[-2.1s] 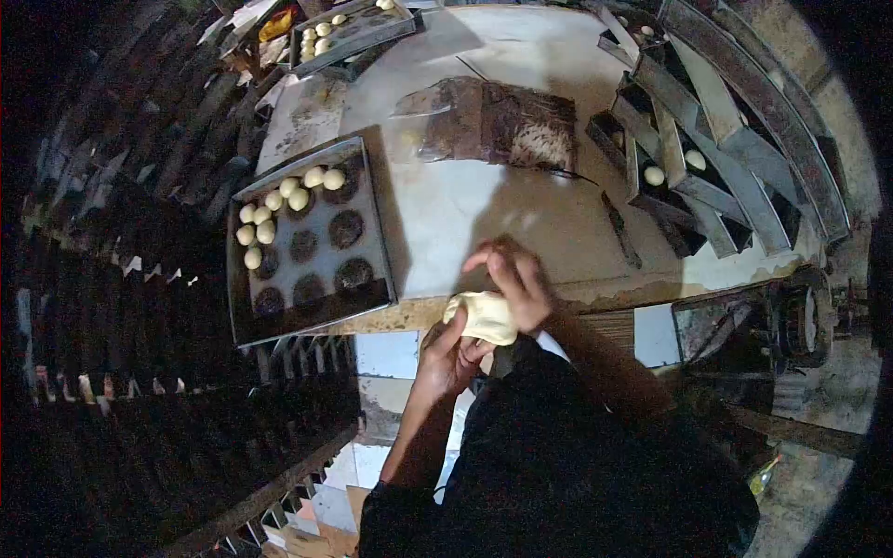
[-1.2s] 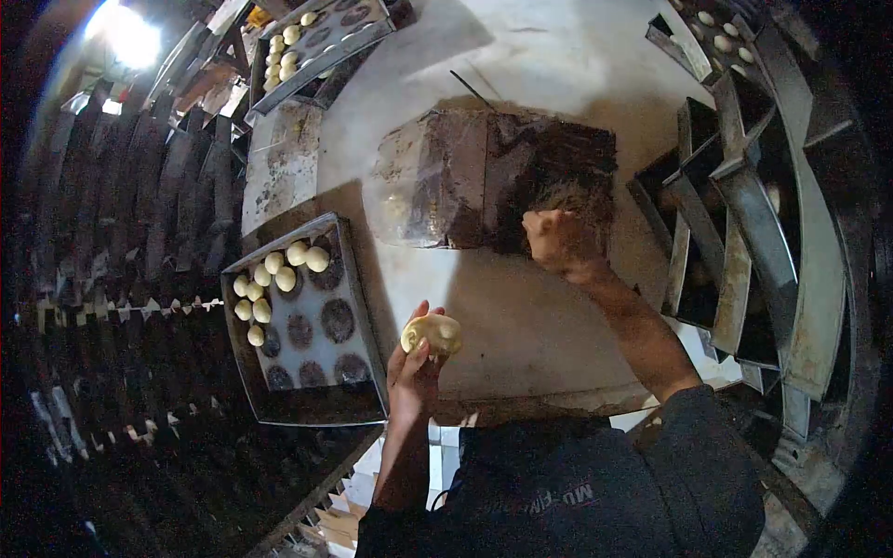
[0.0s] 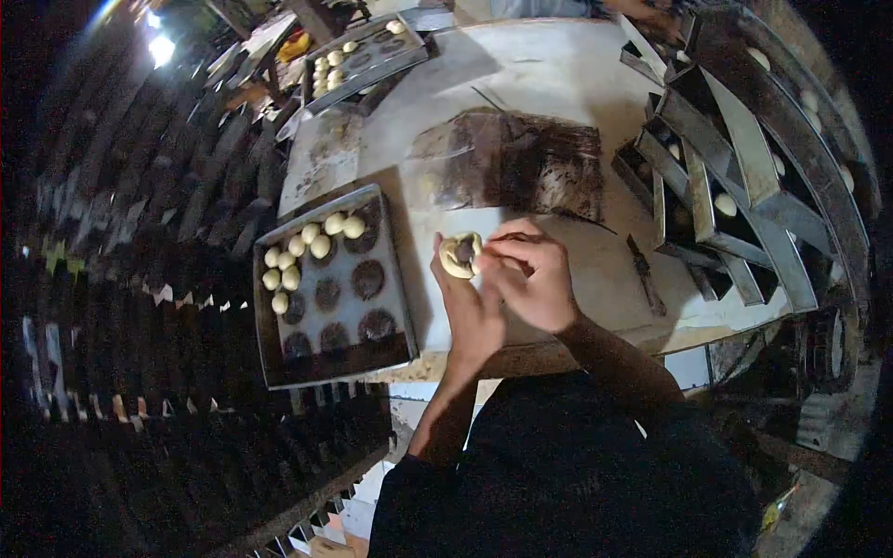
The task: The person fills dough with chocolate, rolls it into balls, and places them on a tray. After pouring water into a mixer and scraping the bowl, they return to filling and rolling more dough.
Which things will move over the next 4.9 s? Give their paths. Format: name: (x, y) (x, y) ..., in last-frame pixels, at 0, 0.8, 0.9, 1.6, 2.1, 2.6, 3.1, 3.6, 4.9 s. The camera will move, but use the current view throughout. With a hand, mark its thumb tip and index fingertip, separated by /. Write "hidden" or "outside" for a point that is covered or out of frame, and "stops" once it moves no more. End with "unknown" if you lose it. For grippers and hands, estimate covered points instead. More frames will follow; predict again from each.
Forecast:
pale dough ball: (459, 254) (383, 509) (420, 504) (800, 371) (842, 218) (840, 148) hidden hidden hidden
pale dough ball: (320, 246) (320, 246) (320, 246) (320, 246) (320, 246) (320, 246) (320, 246) (487, 205) (525, 364)
left hand: (485, 270)/(462, 239) (425, 510)/(388, 493) (464, 493)/(407, 480) (830, 351)/(825, 302) (842, 331)/(854, 294) (833, 337)/(821, 281) (333, 260)/(328, 271) (494, 224)/(448, 185) (500, 358)/(523, 346)
right hand: (488, 258)/(490, 243) (411, 525)/(397, 505) (441, 519)/(424, 516) (800, 382)/(812, 363) unknown

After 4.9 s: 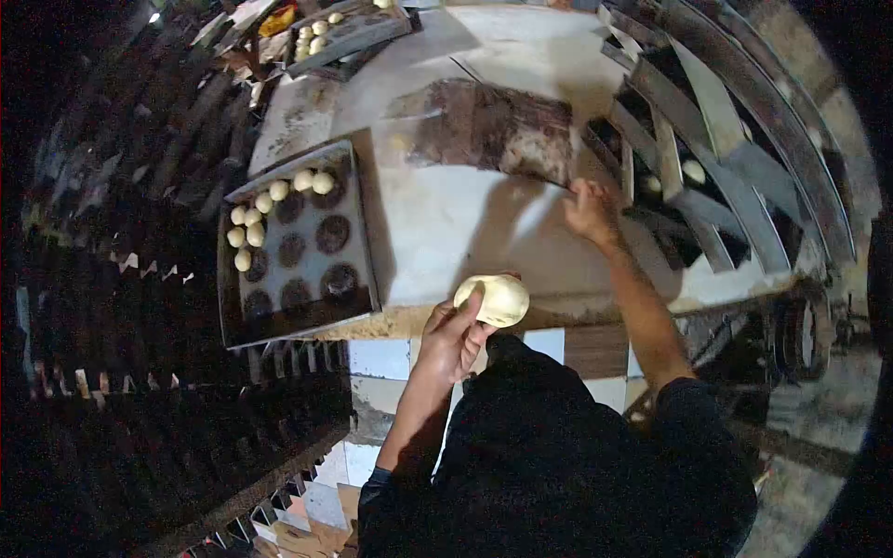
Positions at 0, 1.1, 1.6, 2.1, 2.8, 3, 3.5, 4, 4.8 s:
pale dough ball: (493, 300) (458, 168) (490, 153) (458, 176) (320, 488) (332, 482) (656, 349) (769, 221) (741, 41)
chocolate-coated metal spoon: (553, 181) (501, 172) (546, 180) (566, 182) stops
left hand: (467, 290)/(490, 283) (450, 162)/(452, 161) (470, 148)/(480, 145) (487, 210)/(442, 169) (364, 471)/(310, 454) (373, 485)/(328, 440) (689, 385)/(628, 316) (787, 233)/(779, 209) (782, 193)/(761, 158)
right hand: (569, 204)/(570, 185) (513, 165)/(504, 152) (559, 172)/(556, 157) (477, 194)/(479, 177) (349, 500)/(322, 466) (366, 497)/(339, 483) (647, 383)/(682, 365) (819, 247)/(824, 219) (738, 40)/(726, 26)

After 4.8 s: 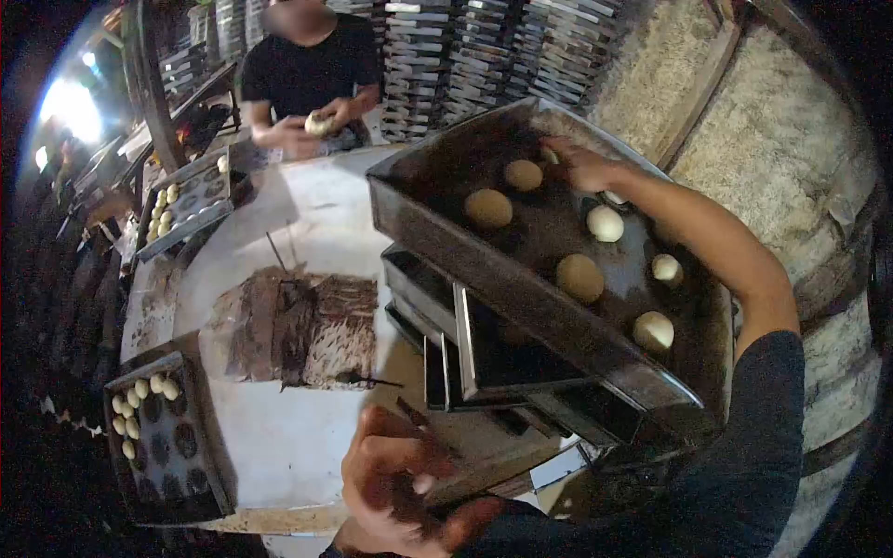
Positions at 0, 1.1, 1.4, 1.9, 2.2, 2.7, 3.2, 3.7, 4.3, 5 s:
pale dough ball: (170, 388) (180, 433) (292, 486) outside outside (242, 507) (231, 454) (245, 411) (232, 398) (178, 534)
chocolate-coated metal spoon: (373, 382) (373, 382) (373, 382) (373, 382) (373, 382) (373, 382) (309, 380) (303, 394) (364, 380) (378, 381)
left hand: (506, 490)/(452, 468) (197, 437)/(164, 410) (310, 514)/(250, 451) outside/(290, 540) outside/(277, 557) (233, 507)/(248, 494) (224, 456)/(232, 442) (237, 414)/(244, 401) (214, 398)/(232, 382) (213, 549)/(174, 522)
right hand: (544, 155)/(533, 137) (298, 495)/(302, 463) (307, 505)/(288, 476) (288, 546)/(285, 537) outside/(248, 543) (385, 395)/(377, 373) (318, 377)/(312, 371) (306, 395)/(300, 388) (360, 378)/(348, 364) (187, 555)/(180, 544)

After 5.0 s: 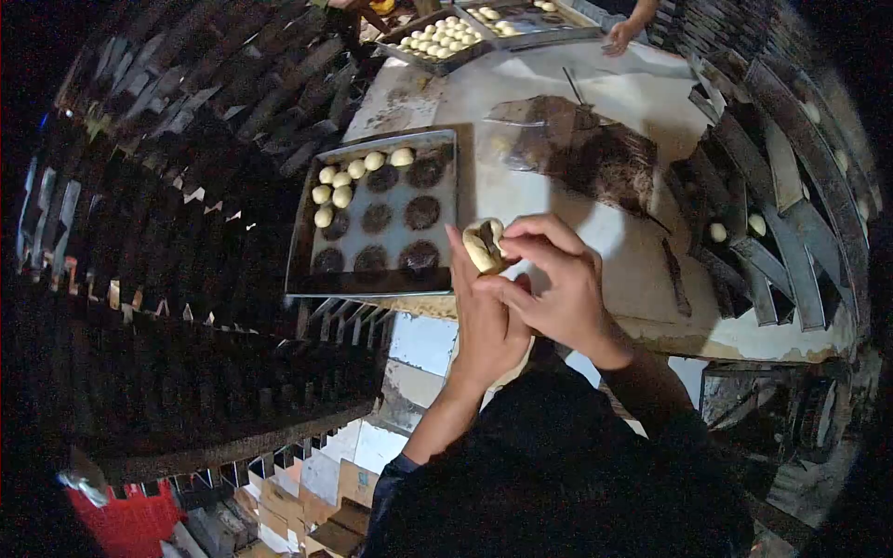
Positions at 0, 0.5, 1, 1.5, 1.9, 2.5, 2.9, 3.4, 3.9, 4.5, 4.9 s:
pale dough ball: (484, 246) (458, 359) (534, 257) (449, 254) (369, 256) (367, 219) (370, 215) stops
pale dough ball: (324, 216) (324, 216) (324, 216) (324, 216) (324, 216) (324, 216) (355, 191) (547, 180) (454, 325) (537, 243) (529, 214)
chocolate-coated metal spoon: (652, 219) (652, 219) (652, 219) (652, 219) (652, 219) (652, 219) (652, 219) (652, 219) (652, 219) (652, 219) (601, 191)
left hand: (518, 280)/(486, 230) (459, 389)/(451, 351) (510, 244)/(556, 220) (499, 210)/(430, 150) (383, 245)/(378, 243) (308, 236)/(306, 241) (366, 195)/(351, 186) (550, 194)/(531, 158) (449, 319)/(468, 312) (517, 224)/(537, 232) (521, 198)/(521, 201)
right hand: (499, 267)/(508, 246) (465, 369)/(463, 328) (576, 227)/(581, 194) (463, 221)/(460, 201) (337, 235)/(326, 213) (357, 230)/(345, 205) (415, 205)/(416, 195) (558, 207)/(558, 160) (477, 285)/(466, 275) (656, 231)/(660, 207) (619, 198)/(617, 191)

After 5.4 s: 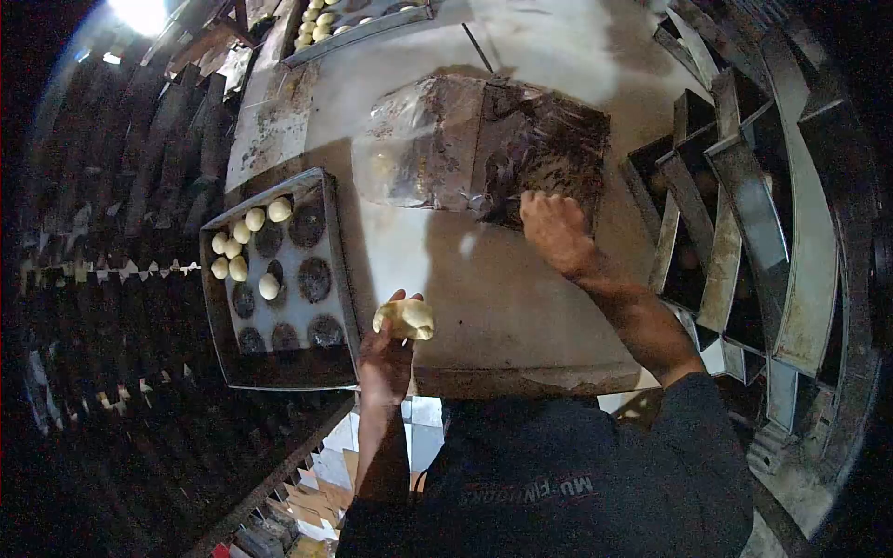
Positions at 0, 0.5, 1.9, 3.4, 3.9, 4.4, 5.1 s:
pale dough ball: (405, 319) (430, 276) (306, 516) (297, 351) hidden hidden (305, 274)
pale dough ball: (239, 268) (239, 268) (239, 268) (239, 268) (239, 268) (269, 278) (412, 458)
chocolate-coated metal spoon: (513, 216) (501, 232) (599, 231) stops
left hand: (384, 318)/(401, 295) (413, 277)/(427, 258) outside/(286, 517) (324, 350)/(318, 343) (218, 314)/(213, 303) (268, 296)/(248, 280) (416, 478)/(376, 436)
right hand: (531, 212)/(540, 210) (509, 240)/(514, 240) (309, 549)/(297, 545) (245, 383)/(223, 366) (300, 301)/(278, 273) (302, 325)/(304, 294) (401, 487)/(394, 469)

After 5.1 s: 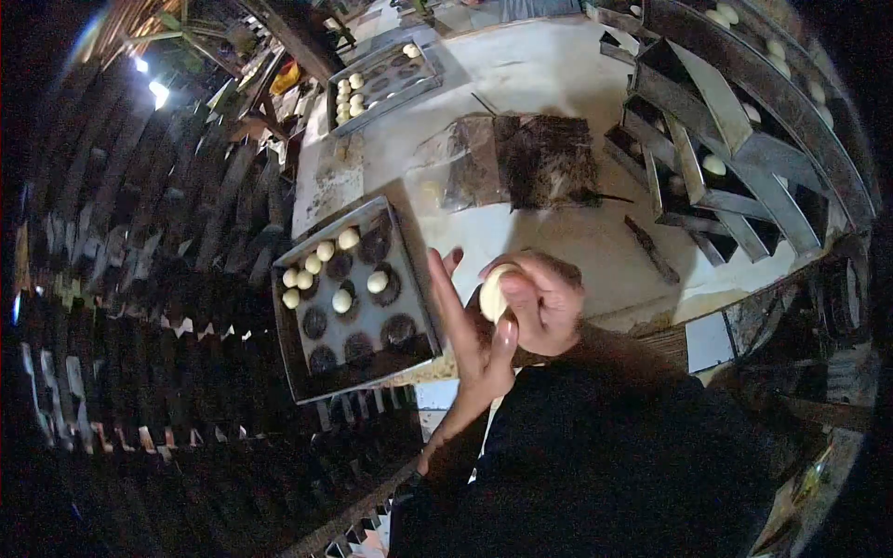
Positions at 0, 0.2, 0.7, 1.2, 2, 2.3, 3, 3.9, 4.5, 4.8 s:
pale dough ball: (497, 292) (439, 355) (491, 321) (447, 277) (514, 205) (526, 196) (488, 217) (405, 446) (435, 355) (381, 367)
chocolate-coated metal spoon: (606, 197) (606, 197) (606, 197) (552, 190) (546, 192) (560, 199) (603, 201) stops
left hand: (503, 290)/(466, 258) (452, 361)/(456, 345) (472, 321)/(492, 313) (432, 273)/(443, 264) (503, 198)/(512, 194) (507, 191)/(521, 186) (530, 244)/(496, 207) (419, 475)/(394, 419) (485, 339)/(407, 284) (396, 356)/(386, 348)
right hand: (491, 287)/(484, 268) (442, 335)/(439, 326) (570, 225)/(568, 211) (570, 189)/(566, 182) (560, 188)/(551, 183) (591, 199)/(570, 177) (508, 229)/(507, 210) (419, 456)/(400, 451) (456, 342)/(435, 328) (365, 358)/(344, 348)

